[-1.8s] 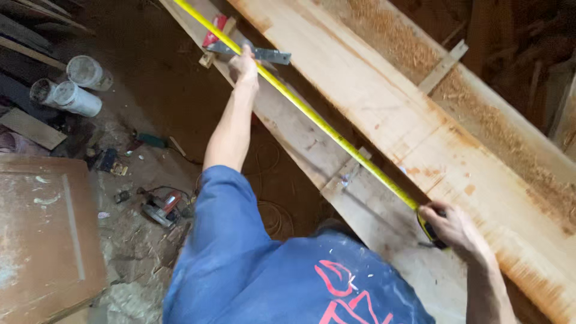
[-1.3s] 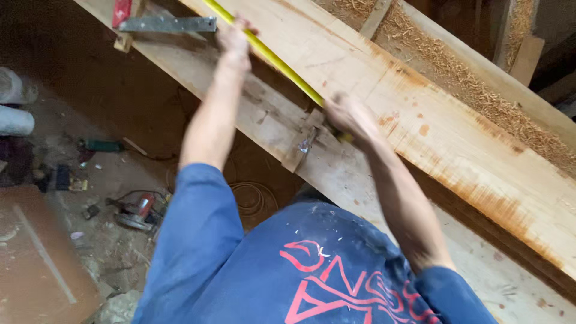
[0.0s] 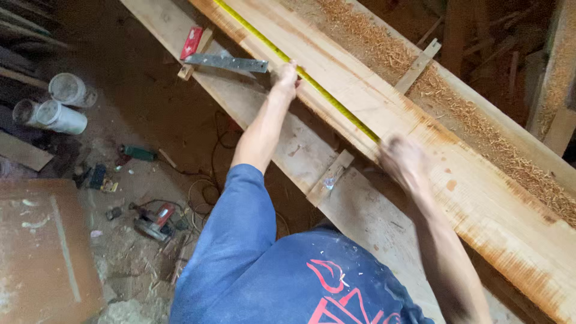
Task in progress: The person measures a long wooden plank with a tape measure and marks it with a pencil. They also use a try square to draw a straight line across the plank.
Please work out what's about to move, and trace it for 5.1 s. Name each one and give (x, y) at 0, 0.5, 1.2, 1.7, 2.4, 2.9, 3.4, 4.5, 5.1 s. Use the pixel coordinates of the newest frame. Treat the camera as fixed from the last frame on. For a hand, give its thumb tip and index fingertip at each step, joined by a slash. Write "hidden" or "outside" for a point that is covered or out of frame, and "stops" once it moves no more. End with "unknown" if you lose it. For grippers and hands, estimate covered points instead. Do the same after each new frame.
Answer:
yellow and black tape measure: (389, 151) (399, 154) (375, 128) (421, 164) outside hidden hidden (422, 278) (411, 288)
black pencil: hidden (401, 146) (369, 123) (495, 225) outside hidden hidden hidden hidden
left hand: (293, 62)/(298, 67) (299, 61)/(301, 67) (314, 71)/(317, 74) (354, 102)/(351, 98) (570, 314)/outside outside outside (363, 184)/(377, 195) (337, 179)/(349, 185)
right hand: (379, 142)/(392, 153) (398, 142)/(401, 147) (374, 117)/(378, 127) (420, 167)/(425, 167) outside unknown

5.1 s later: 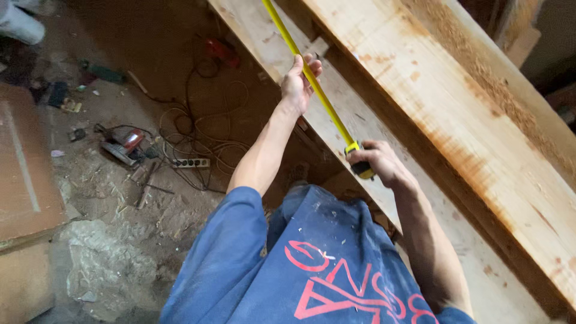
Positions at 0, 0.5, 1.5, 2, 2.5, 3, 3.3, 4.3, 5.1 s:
yellow and black tape measure: (360, 162) (345, 151) (286, 27) (263, 1) outside hidden hidden hidden (418, 98)
metal try square with red handle: outside outside outside outside outside (395, 228) outside (571, 292) (563, 282)
black pencil: hidden (356, 168) (300, 9) outside outside hidden hidden outside outside
left hand: (306, 64)/(316, 69) (303, 65)/(317, 73) (254, 10)/(253, 8) outside outside (520, 175)/(495, 180) (486, 305)/(476, 298) (542, 311)/outside (540, 314)/outside
right hand: (351, 155)/(352, 157) (336, 146)/(338, 148) (273, 42)/(295, 24) outside outside (397, 248)/(413, 249) outside outside outside

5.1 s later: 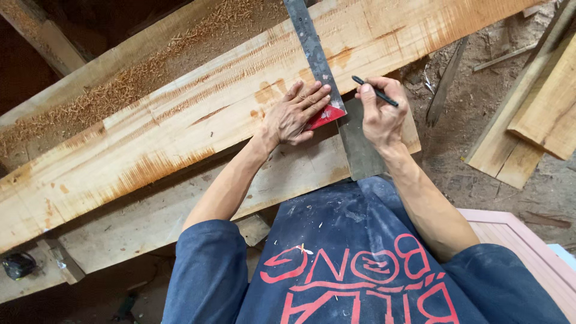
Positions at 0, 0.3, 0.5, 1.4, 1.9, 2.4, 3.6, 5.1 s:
metal try square with red handle: (319, 65) (318, 62) (316, 59) (326, 72) (326, 71) (321, 87) (221, 240) hidden
black pencil: (375, 92) (359, 62) (345, 30) (356, 86) (344, 48) (368, 102) (247, 170) hidden
left hand: (311, 135)/(327, 95) (311, 136)/(328, 95) (311, 136)/(329, 95) (311, 135)/(329, 94) (311, 136)/(331, 93) (308, 138)/(312, 110) (286, 255)/(280, 252) (185, 245)/(186, 242)
right hand: (367, 85)/(368, 81) (352, 56)/(351, 49) (338, 28)/(337, 21) (347, 83)/(345, 80) (335, 46)/(334, 47) (356, 98)/(355, 103) (274, 200)/(274, 196) (206, 217)/(196, 207)

